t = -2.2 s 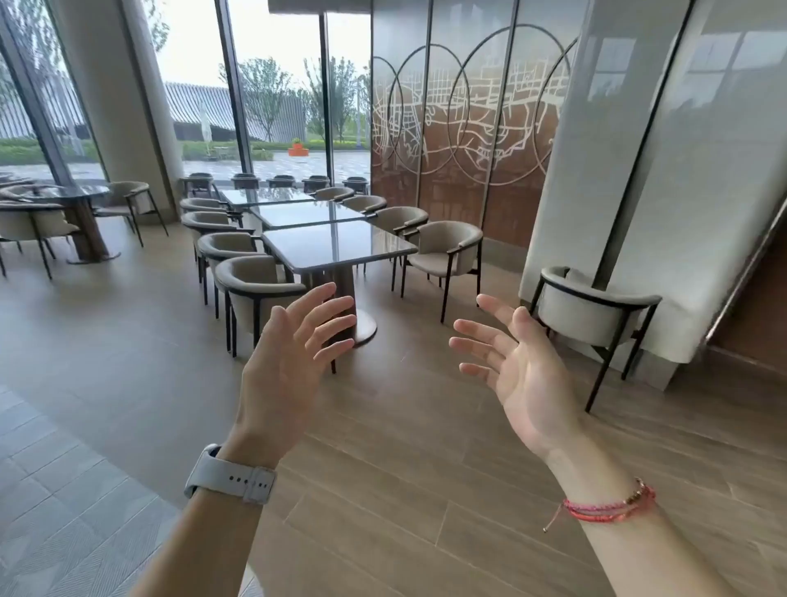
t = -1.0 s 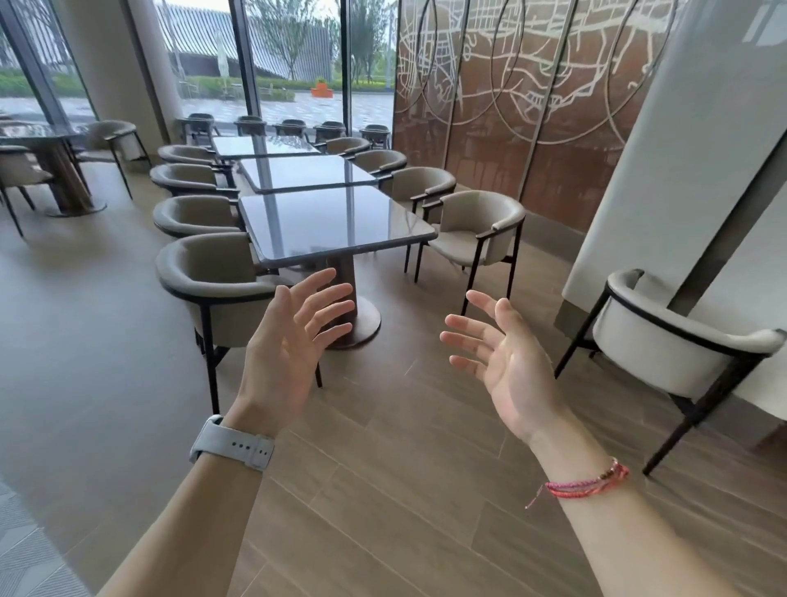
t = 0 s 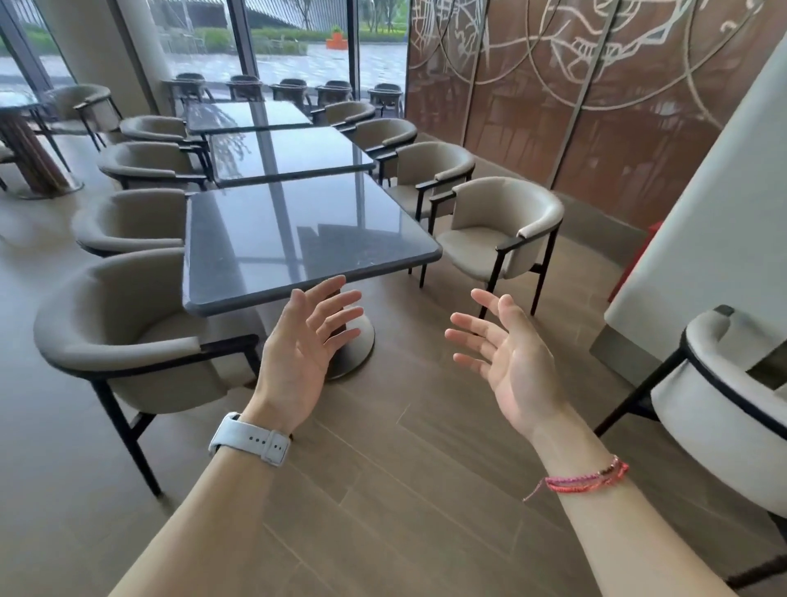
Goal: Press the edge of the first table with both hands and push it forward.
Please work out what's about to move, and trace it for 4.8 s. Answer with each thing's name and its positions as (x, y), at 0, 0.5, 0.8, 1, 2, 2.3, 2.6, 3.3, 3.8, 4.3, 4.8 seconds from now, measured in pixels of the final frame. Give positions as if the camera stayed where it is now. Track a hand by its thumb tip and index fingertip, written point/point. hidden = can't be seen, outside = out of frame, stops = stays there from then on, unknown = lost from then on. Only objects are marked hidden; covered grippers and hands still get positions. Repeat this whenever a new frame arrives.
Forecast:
dark speckled stone pedestal table: (301, 234) (301, 234) (301, 234) (301, 234) (301, 234) (301, 234) (305, 235) (306, 243) (311, 247) (311, 241) (312, 238)
left hand: (303, 285)/(345, 282) (350, 224)/(363, 234) (334, 212)/(352, 214) (333, 211)/(349, 215) (355, 228)/(357, 233) (356, 255)/(346, 257) (347, 264)/(332, 262) stops
right hand: (500, 301)/(470, 293) (456, 234)/(440, 240) (422, 212)/(413, 220) (414, 206)/(407, 215) (401, 221)/(393, 228) (378, 245)/(377, 250) (366, 261)/(369, 254) stops

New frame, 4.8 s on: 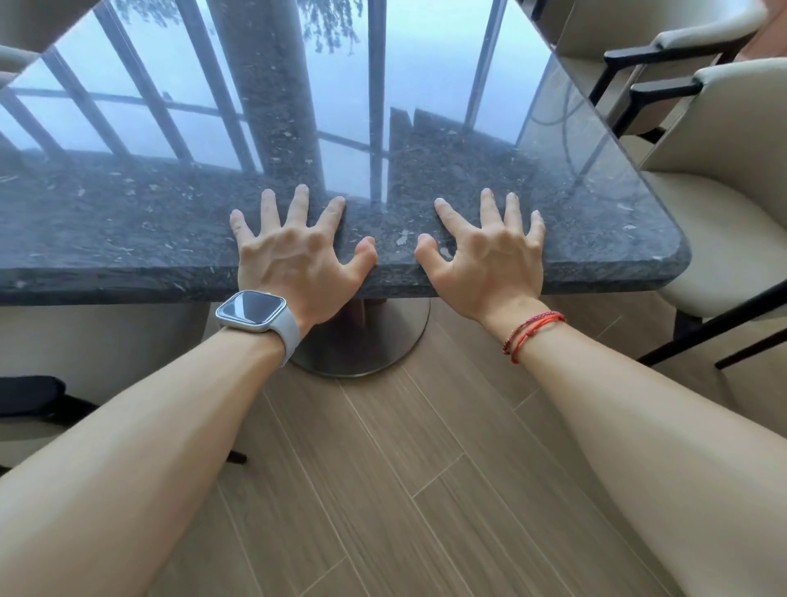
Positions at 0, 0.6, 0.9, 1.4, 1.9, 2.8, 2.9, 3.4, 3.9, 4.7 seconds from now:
dark speckled stone pedestal table: (314, 123) (321, 129) (327, 130) (333, 127) (342, 128) (349, 126) (346, 127) (298, 112) (257, 81) (209, 111)
left hand: (367, 239)/(335, 199) (375, 233)/(343, 195) (381, 228)/(348, 193) (389, 221)/(354, 189) (402, 211)/(365, 182) (410, 206)/(374, 175) (410, 206)/(373, 175) (399, 209)/(380, 187) (172, 239)/(167, 217) (69, 229)/(62, 202)
right hand: (424, 236)/(440, 201) (431, 229)/(444, 197) (438, 223)/(449, 193) (444, 216)/(454, 187) (457, 205)/(462, 178) (468, 197)/(469, 172) (469, 195)/(470, 171) (426, 203)/(455, 175) (236, 221)/(275, 178) (161, 229)/(210, 181)

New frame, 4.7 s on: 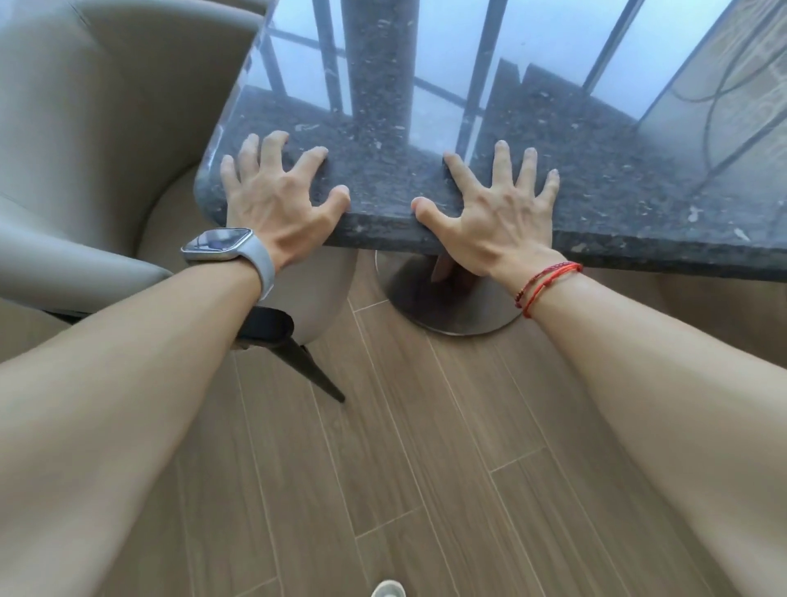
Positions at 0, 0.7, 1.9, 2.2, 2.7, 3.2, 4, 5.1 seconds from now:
dark speckled stone pedestal table: (492, 86) (461, 122) (436, 103) (429, 98) (414, 92) (399, 90) (405, 91) (497, 33)
left hand: (340, 188)/(319, 157) (346, 184)/(322, 144) (334, 168)/(312, 130) (324, 158)/(307, 124) (312, 142)/(298, 111) (303, 133)/(291, 102) (301, 131)/(289, 102) (526, 166)/(508, 126)
right hand: (417, 201)/(451, 154) (423, 194)/(455, 156) (409, 180)/(441, 147) (399, 173)/(432, 144) (382, 160)/(419, 136) (374, 154)/(409, 132) (374, 153)/(408, 132) (563, 197)/(595, 160)

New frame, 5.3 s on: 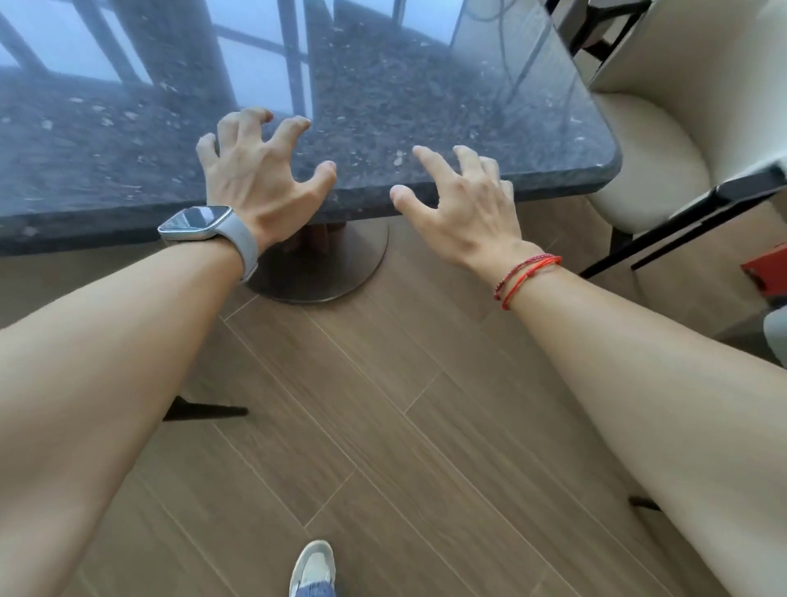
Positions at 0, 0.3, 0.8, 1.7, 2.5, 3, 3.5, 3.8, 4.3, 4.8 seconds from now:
dark speckled stone pedestal table: (252, 55) (294, 92) (311, 91) (306, 77) (315, 76) (308, 82) (283, 75) (255, 74) (219, 62) (164, 70)
left hand: (329, 162)/(304, 126) (346, 164)/(312, 130) (348, 161)/(313, 121) (350, 162)/(315, 132) (356, 154)/(321, 124) (355, 153)/(319, 129) (356, 154)/(319, 130) (356, 159)/(324, 141) (160, 163)/(128, 130) (60, 167)/(29, 133)
right hand: (398, 184)/(418, 147) (402, 159)/(419, 130) (403, 148)/(418, 115) (410, 151)/(414, 128) (417, 146)/(418, 132) (419, 144)/(419, 130) (417, 142)/(415, 122) (414, 143)/(424, 134) (203, 160)/(228, 107) (103, 180)/(136, 128)

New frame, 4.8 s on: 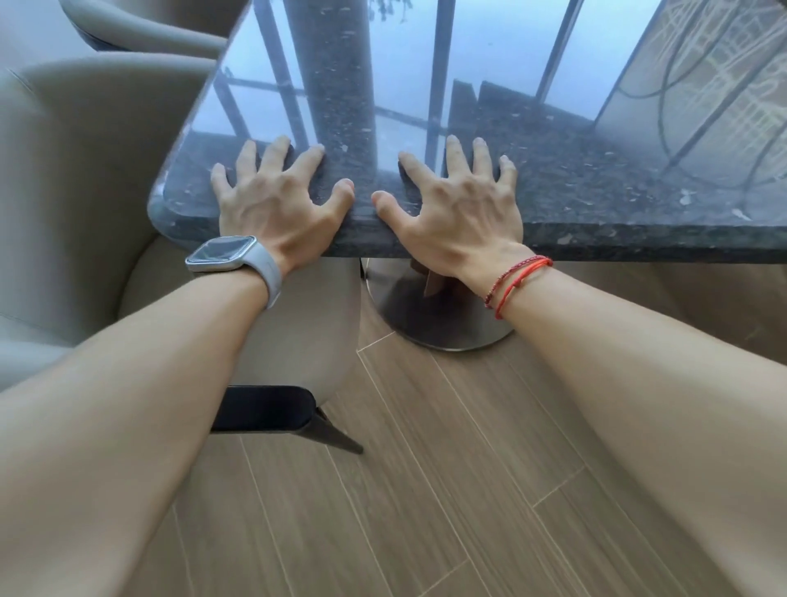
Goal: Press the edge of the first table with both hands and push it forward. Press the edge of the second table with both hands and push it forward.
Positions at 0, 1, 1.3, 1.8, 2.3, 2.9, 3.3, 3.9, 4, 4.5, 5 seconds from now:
dark speckled stone pedestal table: (461, 98) (441, 120) (442, 119) (441, 120) (507, 93) (536, 115) (548, 120) (532, 120) (527, 111) (510, 28) (510, 28)
left hand: (343, 181)/(317, 154) (339, 178)/(317, 160) (327, 169)/(309, 158) (326, 172)/(308, 165) (468, 182)/(438, 142) (631, 194)/(577, 168) (629, 190)/(574, 165) (635, 189)/(575, 177) (639, 188)/(577, 185) (743, 178)/(695, 174) unknown
right hand: (378, 195)/(403, 154) (375, 192)/(401, 167) (365, 189)/(398, 173) (360, 187)/(395, 175) (495, 180)/(504, 182) (678, 172)/(666, 169) (691, 183)/(669, 182) (692, 180)/(674, 179) (690, 180)/(676, 172) (756, 169)/(747, 146) unknown

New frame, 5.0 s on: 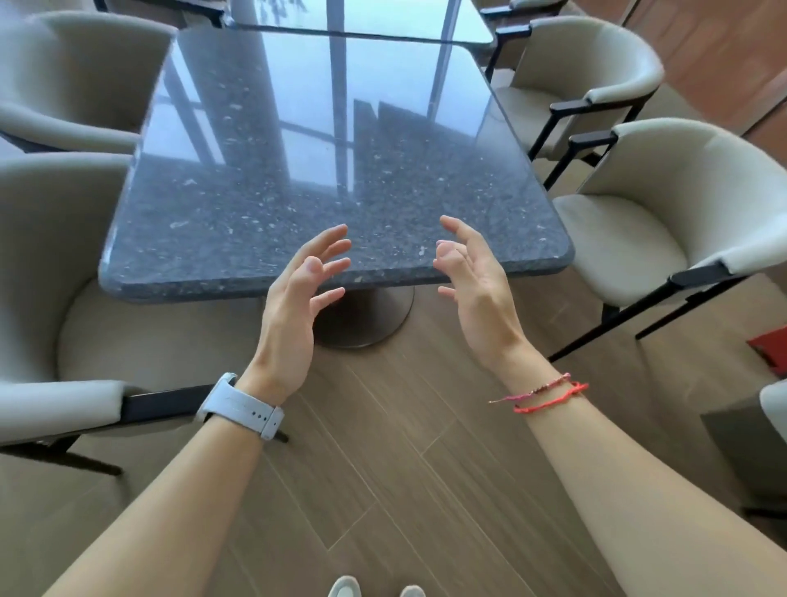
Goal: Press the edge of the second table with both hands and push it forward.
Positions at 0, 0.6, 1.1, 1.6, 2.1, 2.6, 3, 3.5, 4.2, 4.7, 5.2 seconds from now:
left hand: (318, 259)/(345, 229) outside/(45, 365) unknown
right hand: (441, 245)/(435, 217) (377, 343)/(315, 275) unknown

